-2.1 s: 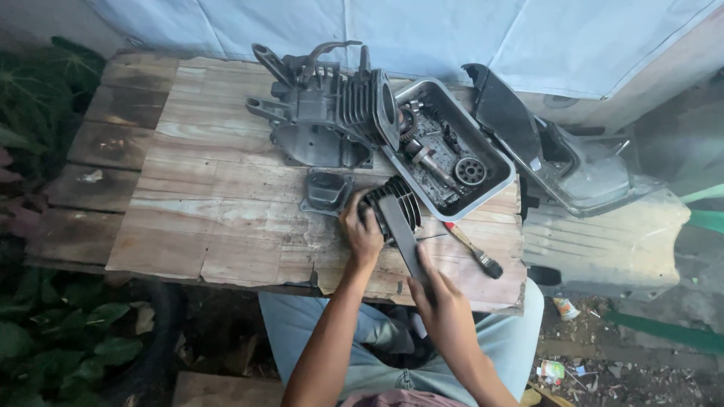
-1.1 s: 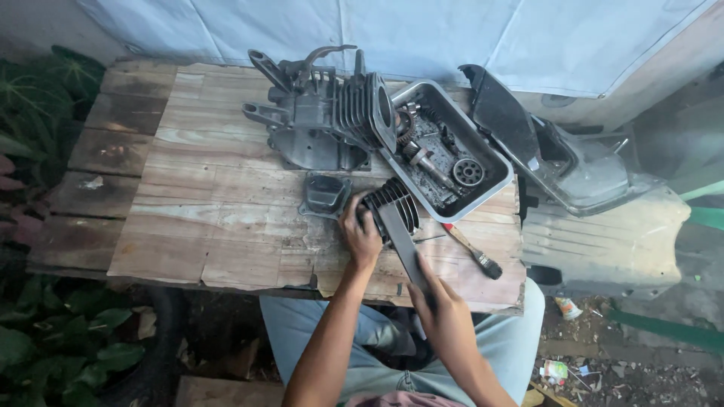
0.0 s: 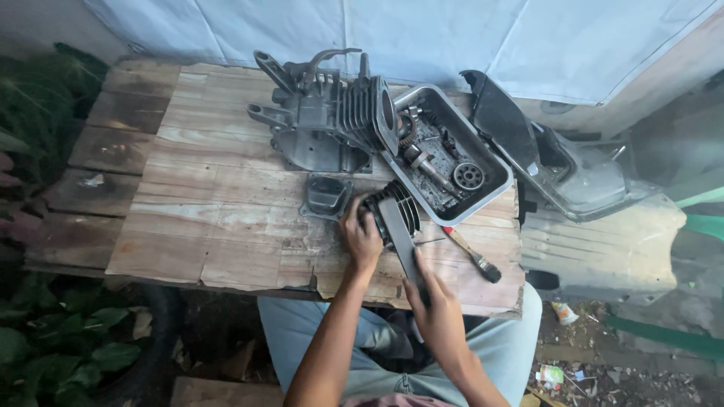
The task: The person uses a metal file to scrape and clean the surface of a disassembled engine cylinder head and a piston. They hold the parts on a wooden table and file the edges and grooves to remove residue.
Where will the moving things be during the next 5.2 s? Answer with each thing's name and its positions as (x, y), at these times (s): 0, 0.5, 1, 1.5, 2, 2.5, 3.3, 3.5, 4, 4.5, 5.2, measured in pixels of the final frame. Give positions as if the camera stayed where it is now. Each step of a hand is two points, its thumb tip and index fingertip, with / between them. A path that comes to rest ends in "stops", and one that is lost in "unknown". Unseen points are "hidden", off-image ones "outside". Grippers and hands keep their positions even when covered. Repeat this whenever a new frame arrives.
flat metal file: (403, 242) (391, 205) (405, 251) (405, 249) (391, 207) (398, 225) (385, 204) (383, 199) (409, 267) (401, 244) (404, 251)
right hand: (406, 289)/(416, 254) (392, 248)/(405, 212) (407, 292)/(418, 259) (410, 296)/(420, 260) (400, 253)/(407, 214) (406, 270)/(411, 228) (394, 245)/(397, 207) (393, 241)/(396, 204) (413, 313)/(425, 274) (406, 290)/(417, 250) (404, 294)/(415, 257)

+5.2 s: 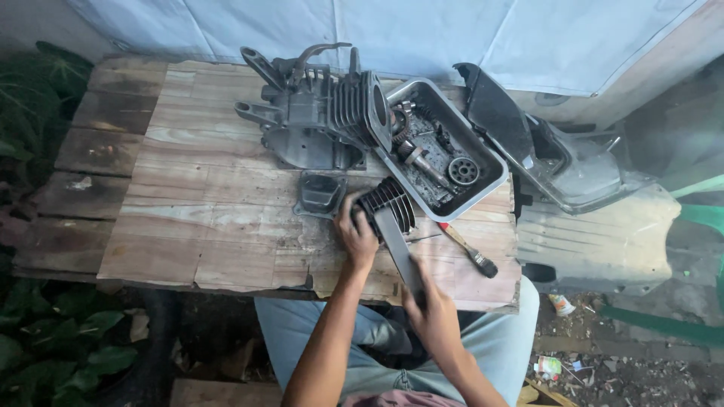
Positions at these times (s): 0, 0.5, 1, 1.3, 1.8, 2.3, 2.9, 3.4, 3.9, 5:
flat metal file: (399, 249) (382, 208) (390, 221) (394, 235) (384, 207) (394, 233) (402, 253) (403, 251) (389, 215) (395, 235)
right hand: (401, 292)/(411, 255) (386, 253)/(396, 211) (396, 265)/(407, 225) (401, 281)/(416, 241) (389, 251)/(398, 212) (401, 277)/(413, 236) (407, 295)/(421, 257) (408, 295)/(421, 258) (396, 259)/(407, 220) (396, 275)/(412, 239)

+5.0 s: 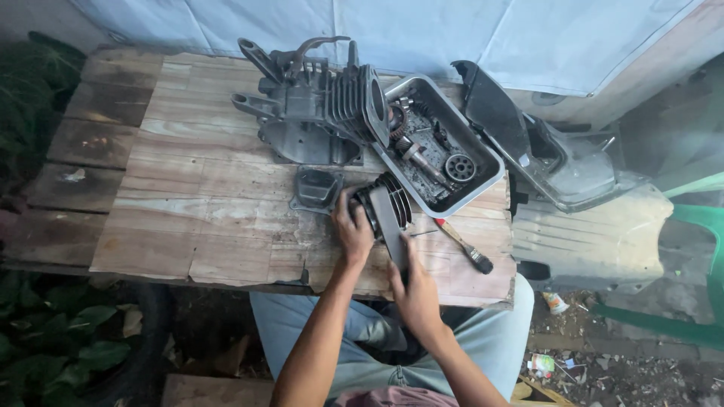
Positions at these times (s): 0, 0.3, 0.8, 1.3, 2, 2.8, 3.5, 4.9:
flat metal file: (390, 231) (386, 216) (382, 205) (393, 239) (394, 225) (390, 208) (391, 206) (400, 216)
right hand: (391, 271)/(407, 235) (389, 259)/(402, 220) (383, 246)/(395, 209) (396, 277)/(409, 244) (396, 269)/(413, 232) (399, 252)/(408, 212) (396, 250)/(403, 212) (402, 258)/(410, 222)

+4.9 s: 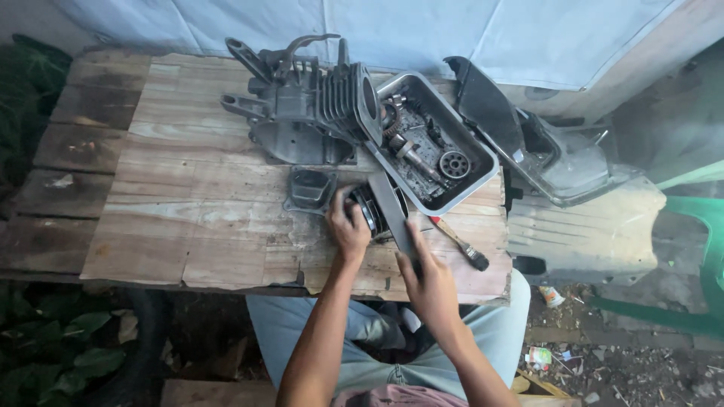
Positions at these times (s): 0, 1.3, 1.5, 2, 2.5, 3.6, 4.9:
flat metal file: (394, 217) (405, 220) (414, 237) (414, 233) (409, 206) (406, 208) (407, 223)
right hand: (397, 259)/(404, 222) (407, 264)/(415, 227) (414, 277)/(422, 242) (420, 277)/(431, 240) (415, 249)/(418, 213) (408, 250)/(420, 214) (411, 268)/(424, 228)

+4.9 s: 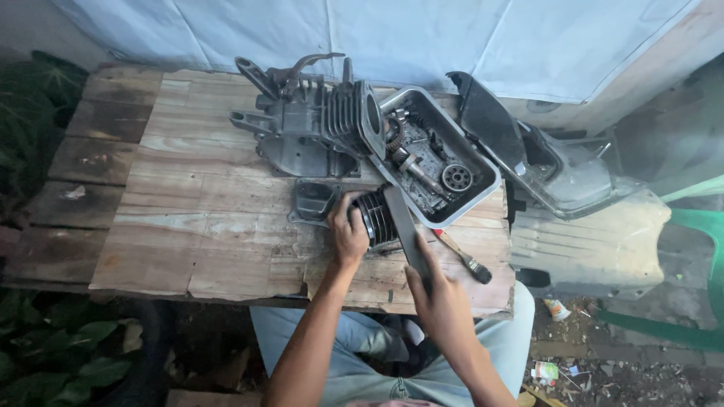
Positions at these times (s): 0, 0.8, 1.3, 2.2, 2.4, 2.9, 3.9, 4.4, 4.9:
flat metal file: (406, 232) (398, 198) (403, 211) (401, 208) (413, 247) (403, 220) (405, 226) (412, 250) (410, 229)
right hand: (409, 276)/(423, 236) (396, 236)/(406, 201) (403, 251)/(412, 215) (405, 248)/(416, 210) (418, 293)/(429, 254) (407, 264)/(419, 222) (409, 263)/(420, 224) (420, 295)/(431, 256) (416, 274)/(427, 234)

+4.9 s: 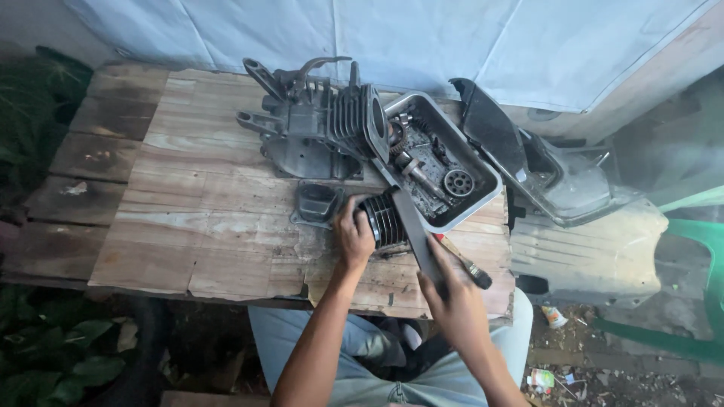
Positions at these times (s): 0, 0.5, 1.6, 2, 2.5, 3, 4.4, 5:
flat metal file: (415, 234) (416, 204) (416, 215) (407, 228) (408, 232) (407, 238) (387, 210) (383, 211)
right hand: (421, 279)/(432, 239) (411, 244)/(422, 207) (418, 264)/(434, 224) (407, 276)/(422, 236) (409, 280)/(426, 240) (410, 287)/(423, 249) (394, 244)/(405, 210) (387, 250)/(395, 216)

